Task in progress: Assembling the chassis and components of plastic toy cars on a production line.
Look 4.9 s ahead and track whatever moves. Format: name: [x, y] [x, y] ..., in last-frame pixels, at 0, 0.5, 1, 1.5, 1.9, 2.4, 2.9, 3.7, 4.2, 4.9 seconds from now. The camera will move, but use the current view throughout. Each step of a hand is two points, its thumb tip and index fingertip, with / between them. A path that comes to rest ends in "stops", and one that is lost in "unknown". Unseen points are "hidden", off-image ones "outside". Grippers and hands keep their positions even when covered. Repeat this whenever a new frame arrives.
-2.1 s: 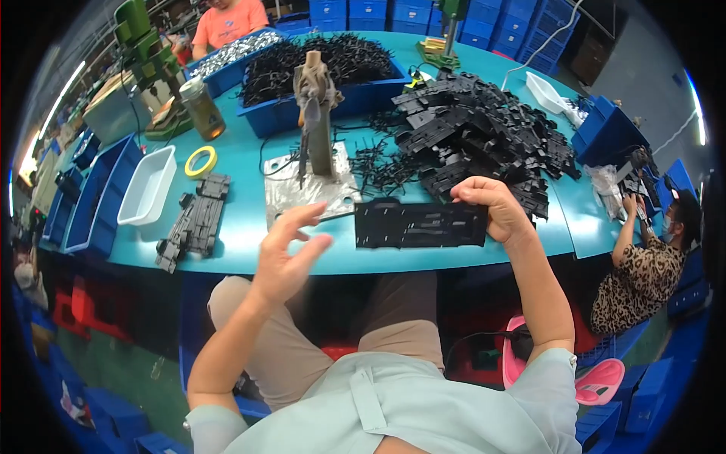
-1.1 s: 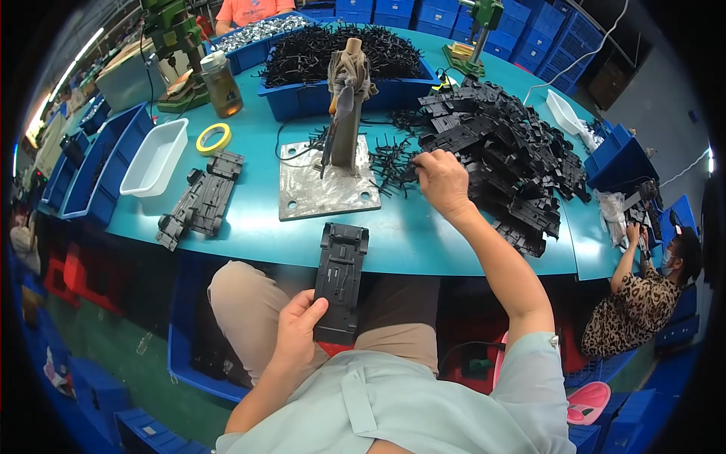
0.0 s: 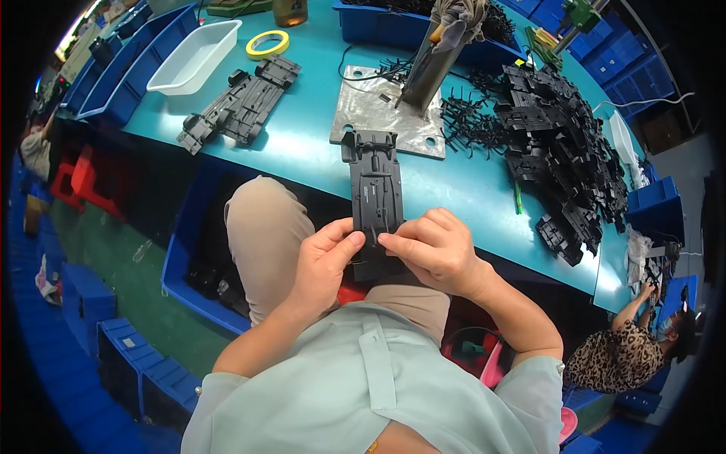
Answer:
black plastic toy car chassis: [375, 204] [376, 205] [356, 197] [354, 194] [353, 199] [349, 201] [369, 199] [442, 188] [422, 175] [414, 147]
small thin black plastic part: [374, 237] [370, 243] [362, 244] [360, 249] [359, 255] [355, 258] hidden hidden hidden hidden
left hand: [357, 234]/[371, 224] [359, 239]/[369, 230] [347, 228]/[347, 226] [346, 237]/[343, 234] [345, 243]/[342, 242] [344, 249]/[339, 247] [351, 237]/[345, 227] [408, 191]/[415, 170] [391, 154]/[397, 165] [362, 115]/[379, 130]
right hand: [403, 249]/[391, 240] [394, 254]/[382, 246] [381, 251]/[383, 233] [374, 240]/[378, 246] [372, 242]/[375, 251] [367, 246]/[373, 252] [370, 244]/[376, 229] [442, 200]/[428, 196] [432, 190]/[420, 186] [409, 163]/[397, 155]

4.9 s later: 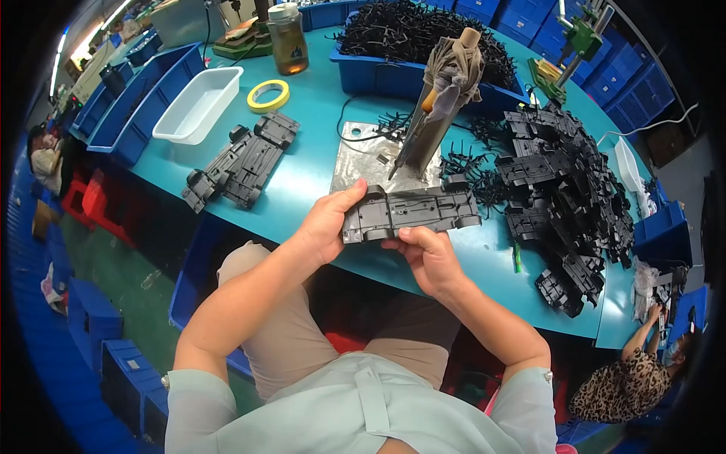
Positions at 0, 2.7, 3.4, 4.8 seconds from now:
black plastic toy car chassis: [411, 212] [411, 196] [410, 197] [406, 190]
left hand: [359, 180]/[377, 193] [367, 158]/[381, 170] unknown
right hand: [405, 230]/[393, 221] [406, 213]/[396, 193] [406, 216]/[396, 194] [405, 208]/[395, 197]

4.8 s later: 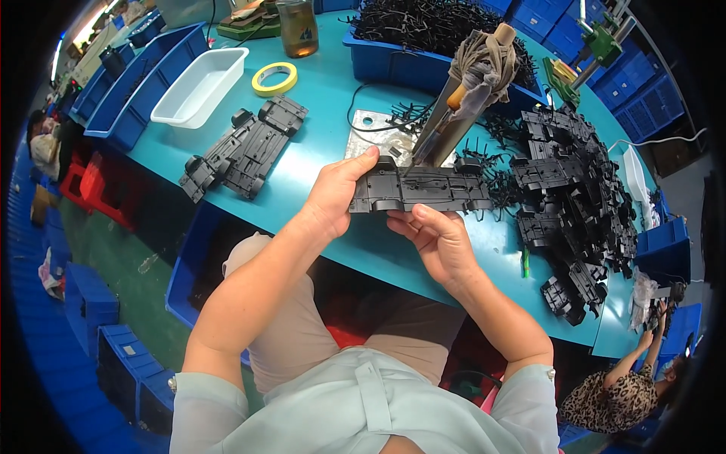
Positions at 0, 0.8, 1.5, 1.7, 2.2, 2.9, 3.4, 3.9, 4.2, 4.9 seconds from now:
right hand: [419, 207]/[408, 194] [414, 197]/[408, 197] [414, 197]/[408, 196] [414, 196]/[408, 194] [413, 195]/[407, 190] [413, 196]/[407, 198] [417, 189]/[410, 190] stops

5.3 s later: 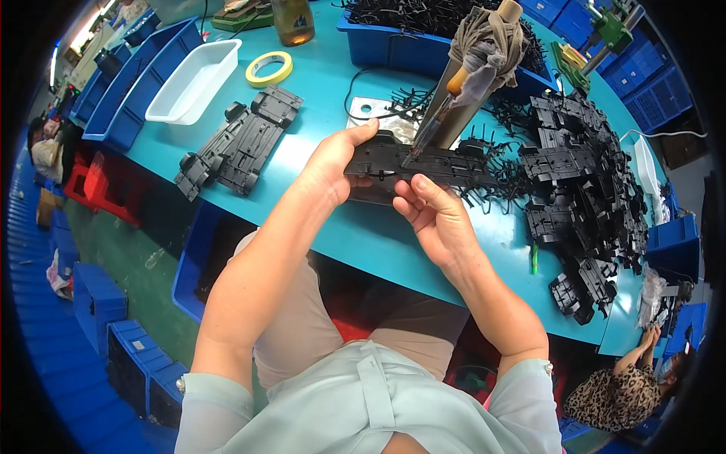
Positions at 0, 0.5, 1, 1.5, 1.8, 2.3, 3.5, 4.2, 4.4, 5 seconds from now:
black plastic toy car chassis: [419, 165] [418, 165] [422, 164] [413, 209] [411, 287] [352, 319] [360, 353] [346, 308] [352, 302] [368, 323]
left hand: [375, 120]/[382, 134] [375, 120]/[382, 134] [376, 119]/[385, 135] [354, 165]/[374, 173] [333, 236]/[354, 220] [323, 274]/[332, 266] [347, 326]/[358, 320] [340, 310]/[344, 291] [346, 315]/[352, 293] [341, 288]/[351, 272]
right hand: [419, 176]/[414, 176] [419, 178]/[412, 173] [422, 176]/[418, 176] [409, 233]/[401, 227] [410, 284]/[401, 266] [390, 315]/[375, 309] [376, 325]/[379, 319] [346, 335]/[358, 298] [350, 325]/[362, 290] [402, 292]/[397, 263]

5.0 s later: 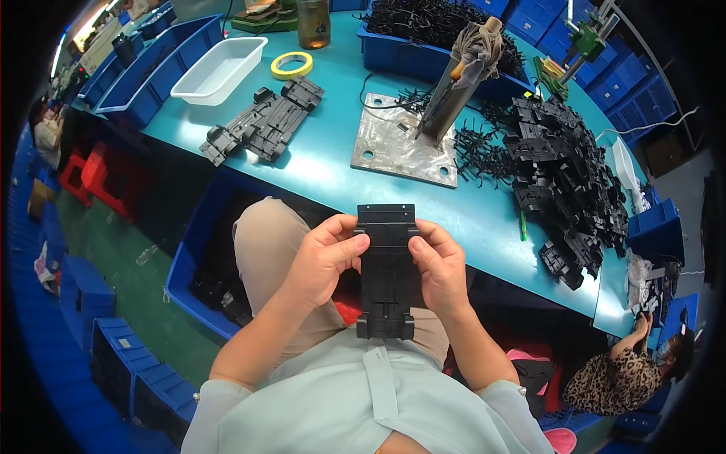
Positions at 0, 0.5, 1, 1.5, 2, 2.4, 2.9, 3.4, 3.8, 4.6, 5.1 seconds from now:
black plastic toy car chassis: [386, 272] [399, 252] [399, 213] [403, 205] [402, 203] [399, 202] [397, 201] [398, 201] [400, 202] [392, 196] [393, 196]
left hand: [362, 237]/[370, 224] [385, 195]/[388, 199] [397, 148]/[401, 159] [397, 142]/[405, 153] [402, 136]/[410, 147] [400, 134]/[409, 147] [400, 132]/[411, 147] [401, 131]/[411, 147] [402, 132]/[411, 148] [378, 132]/[379, 143] [377, 131]/[383, 143]
right hand: [416, 239]/[409, 218] [432, 214]/[425, 204] [440, 178]/[432, 174] [447, 167]/[438, 165] [448, 165]/[439, 163] [447, 164]/[438, 163] [448, 162]/[438, 163] [451, 162]/[440, 164] [449, 163]/[439, 165] [433, 154]/[419, 153] [433, 152]/[422, 153]

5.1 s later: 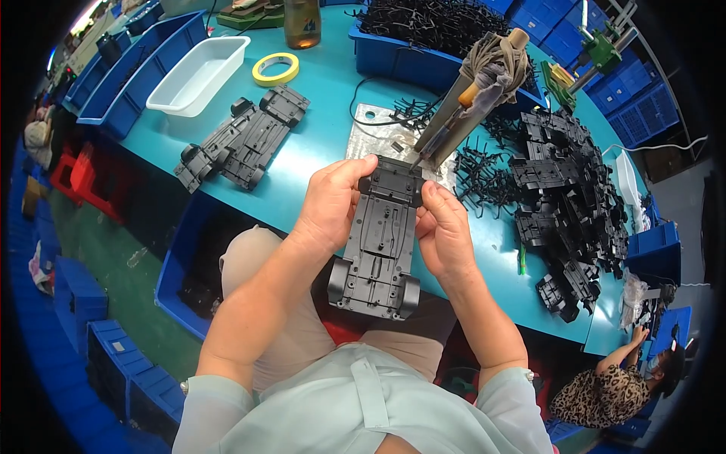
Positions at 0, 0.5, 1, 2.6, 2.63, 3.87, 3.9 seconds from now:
black plastic toy car chassis: [383, 234] [385, 234] [388, 233] [390, 232] [389, 232] [375, 312] [373, 309]
left hand: [367, 158]/[374, 171] [369, 157]/[375, 170] [367, 157]/[380, 167] [370, 155]/[375, 170] [369, 158]/[372, 172] [356, 250]/[355, 257] [353, 247]/[352, 254]
right hand: [431, 185]/[418, 184] [432, 183]/[420, 183] [431, 182]/[418, 183] [430, 178]/[418, 182] [429, 180]/[417, 183] [404, 247]/[401, 249] [401, 243]/[397, 245]

